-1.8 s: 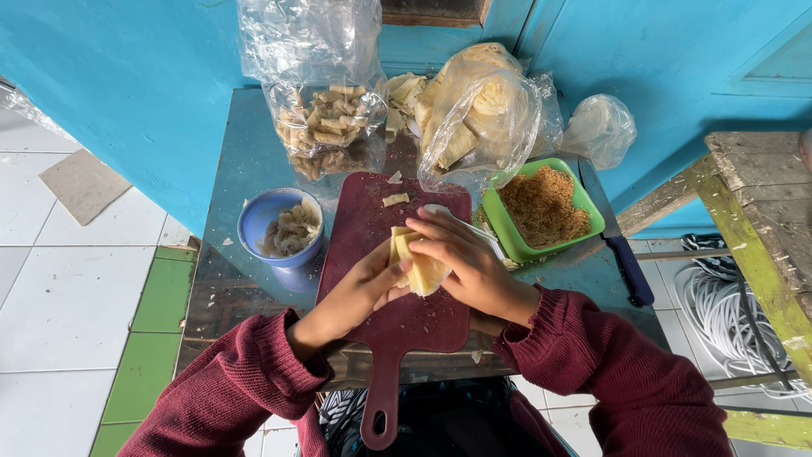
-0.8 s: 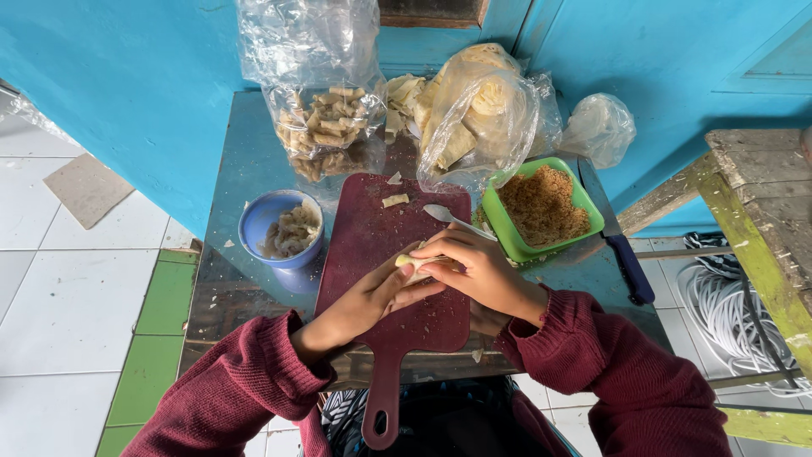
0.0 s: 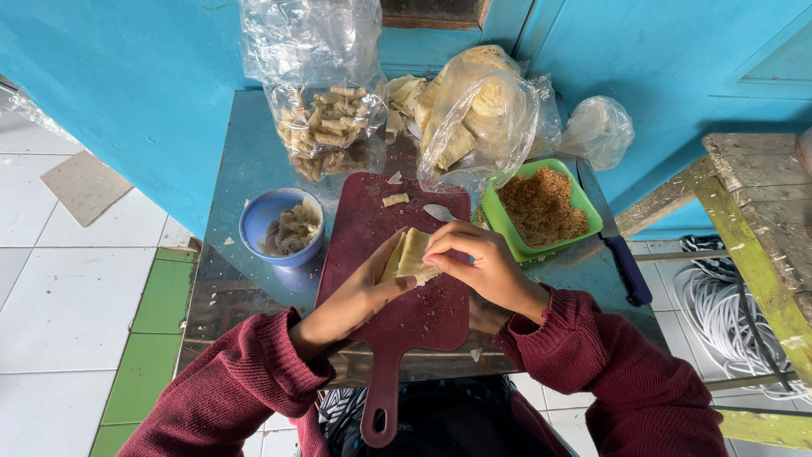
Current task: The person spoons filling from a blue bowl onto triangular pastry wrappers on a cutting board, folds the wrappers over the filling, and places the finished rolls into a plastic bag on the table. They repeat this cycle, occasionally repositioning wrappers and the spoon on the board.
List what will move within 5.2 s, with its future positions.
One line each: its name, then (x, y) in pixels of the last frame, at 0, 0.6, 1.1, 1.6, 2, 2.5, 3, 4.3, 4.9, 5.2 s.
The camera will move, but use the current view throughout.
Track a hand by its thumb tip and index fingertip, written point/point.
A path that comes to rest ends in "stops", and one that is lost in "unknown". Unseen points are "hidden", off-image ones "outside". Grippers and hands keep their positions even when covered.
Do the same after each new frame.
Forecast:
stack of triangular pastry wrappers: (410, 256) (407, 258) (404, 258) (401, 265) (400, 266) (366, 266) (356, 269) stops
single thin pastry wrapper: hidden hidden hidden hidden (438, 224) (403, 285) (417, 284) hidden (423, 284) (424, 283)
white plastic spoon: (453, 220) (453, 220) (453, 220) (453, 220) (453, 220) (453, 220) (446, 215) (425, 269) (436, 264) (434, 254)
left hand: (409, 284)/(408, 232) (408, 281)/(410, 235) (415, 279)/(405, 235) (410, 272)/(410, 238) (384, 267)/(395, 239) (347, 277)/(334, 245) (347, 281)/(339, 249) (411, 315)/(424, 279) (409, 314)/(420, 286) (408, 315)/(421, 285)
right hand: (433, 263)/(430, 259) (429, 263)/(424, 261) (425, 273)/(422, 265) (420, 272)/(419, 259) (458, 215)/(454, 214) (411, 290)/(414, 284) (467, 240)/(454, 219) (439, 282)/(431, 271) (458, 277)/(452, 269) (453, 262)/(445, 253)

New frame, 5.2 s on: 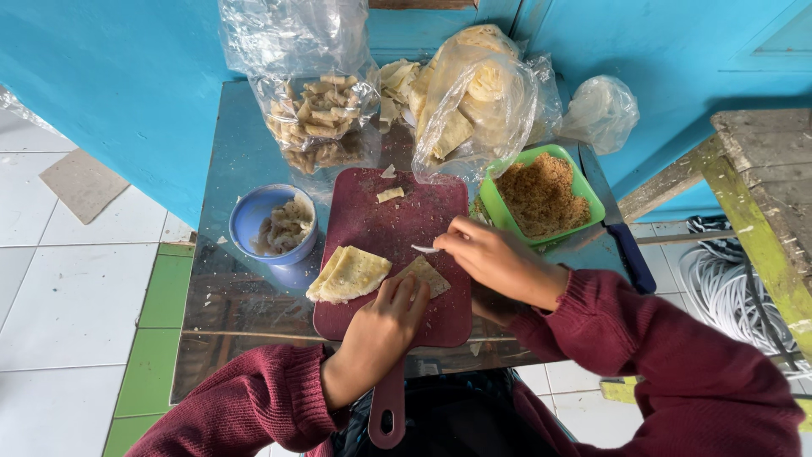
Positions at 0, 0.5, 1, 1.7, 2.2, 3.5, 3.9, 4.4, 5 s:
left hand: (408, 311)/(420, 281) (409, 307)/(420, 280) (407, 310)/(419, 281) (406, 312)/(420, 280) (407, 312)/(420, 280) (406, 304)/(418, 281) (410, 307)/(418, 287) (406, 290)/(387, 278) (406, 290)/(392, 283)
right hand: (453, 257)/(444, 247) (442, 274)/(434, 263) (444, 267)/(432, 260) (449, 269)/(431, 253) (452, 270)/(431, 261) (450, 258)/(454, 249) (531, 214)/(529, 205) (522, 198)/(522, 197) (416, 291)/(412, 278)

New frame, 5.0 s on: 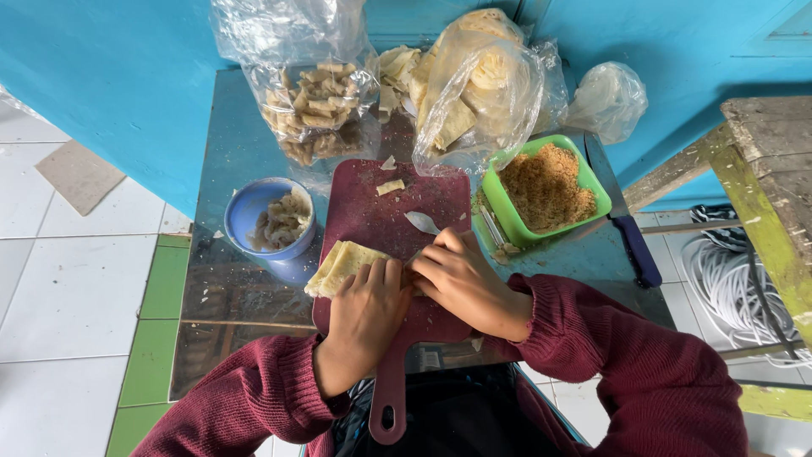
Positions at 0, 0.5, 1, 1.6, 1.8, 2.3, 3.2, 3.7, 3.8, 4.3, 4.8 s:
left hand: (408, 285)/(394, 278) (414, 284)/(397, 269) (417, 280)/(406, 267) (418, 286)/(417, 277) (419, 285)/(414, 277) (421, 285)/(408, 275) (414, 287)/(408, 276) (419, 277)/(412, 269) (416, 283)/(414, 272) (414, 281)/(414, 268) (406, 275)/(413, 262)
right hand: (418, 286)/(414, 272) (420, 286)/(416, 278) (438, 276)/(446, 265) (439, 280)/(443, 269) (436, 276)/(435, 265) (432, 287)/(427, 277) (430, 279)/(428, 273) (429, 281)/(428, 274) (431, 285)/(427, 276) (433, 284)/(430, 274) (430, 274)/(425, 263)

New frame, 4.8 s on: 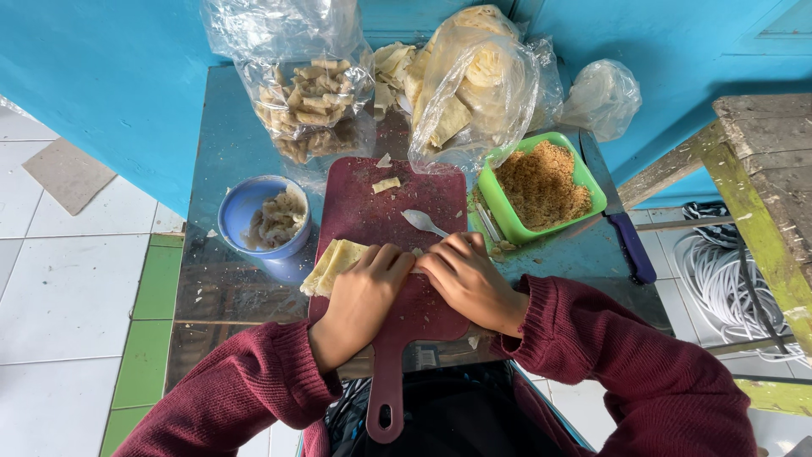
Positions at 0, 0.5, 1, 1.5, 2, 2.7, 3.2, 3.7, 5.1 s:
stack of triangular pastry wrappers: (337, 265) (337, 265) (337, 265) (360, 259) (358, 260) (360, 270) (356, 269) (348, 271) (344, 267)
single thin pastry wrapper: (417, 259) (416, 254) (406, 244) (400, 196) stops
white plastic spoon: (435, 230) (435, 230) (435, 230) (431, 224) (455, 232) (466, 231) stops
left hand: (400, 274)/(408, 261) (397, 280)/(407, 255) (354, 248)/(360, 227) (376, 275)/(364, 259) (367, 274)/(358, 266) (360, 260)/(358, 250) (367, 288)/(356, 267) (342, 272)/(339, 260) (319, 265)/(307, 239)
right hand: (425, 272)/(420, 262) (428, 265)/(427, 253) (431, 256)/(414, 230) (432, 237)/(444, 225) (468, 247)/(470, 230) (386, 283)/(374, 273) (377, 269)/(373, 263) (367, 282)/(361, 275) (440, 249)/(440, 241)

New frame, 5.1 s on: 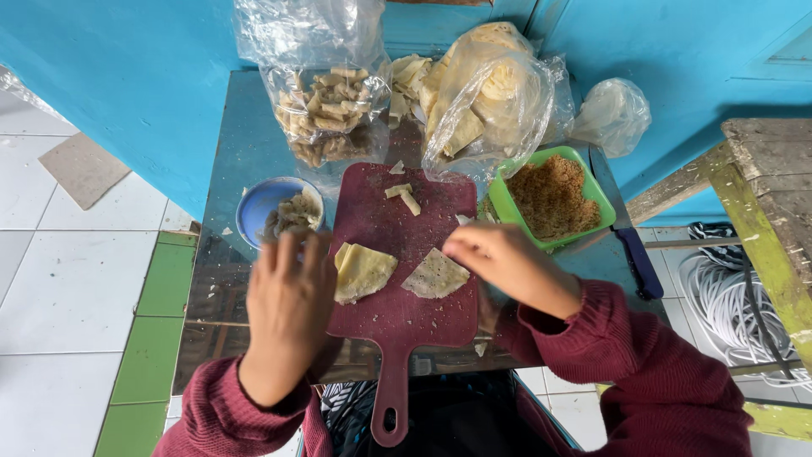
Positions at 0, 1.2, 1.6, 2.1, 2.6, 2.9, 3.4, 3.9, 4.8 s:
white plastic spoon: (467, 222) hidden hidden (457, 238) (459, 248) (450, 248) (468, 217) (463, 243) (477, 231)
blue plastic bowl of filling: (280, 215) (375, 231) (373, 229) (277, 208) (273, 214) stops
left hand: (327, 267)/(317, 241) (366, 246)/(397, 246) (372, 244)/(405, 250) (320, 231)/(230, 168) (407, 308)/(422, 280) (410, 310)/(421, 288) (414, 311)/(421, 291) (411, 313)/(422, 289) (403, 305)/(416, 284)
right hand: (447, 256)/(447, 248) (425, 257)/(407, 244) (407, 264)/(395, 256) (469, 248)/(447, 247) (469, 261)/(443, 255) (469, 272)/(460, 255) (483, 247)/(467, 225) (466, 265)/(454, 259) (483, 253)/(483, 249)

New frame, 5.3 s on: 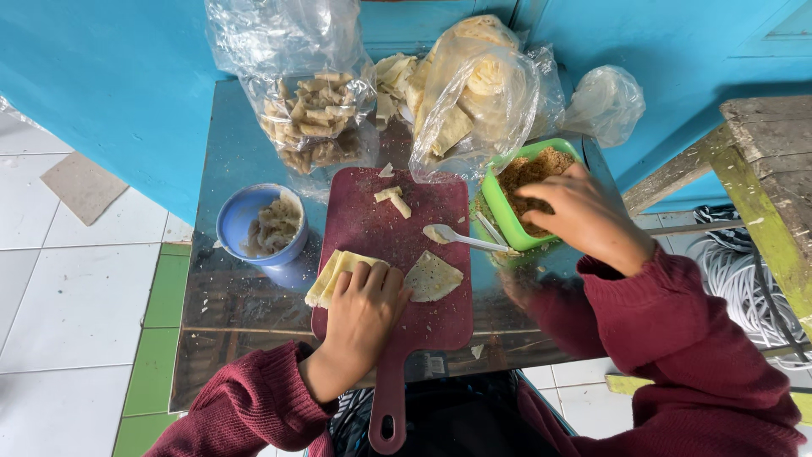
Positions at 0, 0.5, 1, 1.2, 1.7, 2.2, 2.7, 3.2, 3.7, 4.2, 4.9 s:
left hand: (408, 292)/(395, 285) (414, 291)/(405, 278) (421, 296)/(409, 277) (424, 297)/(408, 275) (422, 293)/(408, 273) (418, 281)/(408, 265) (432, 287)/(424, 283) (426, 300)/(430, 281) (431, 294)/(423, 285) (426, 294)/(419, 284) (416, 293)/(423, 278)
right hand: (526, 217)/(521, 192) (529, 207)/(529, 201) (445, 269)/(447, 264) (430, 288)/(428, 277) (433, 288)/(431, 280) (435, 287)/(441, 278) (456, 280)/(462, 267) (450, 285)/(445, 275) (451, 291)/(441, 283) (443, 305)/(442, 284) (441, 291)/(438, 278)

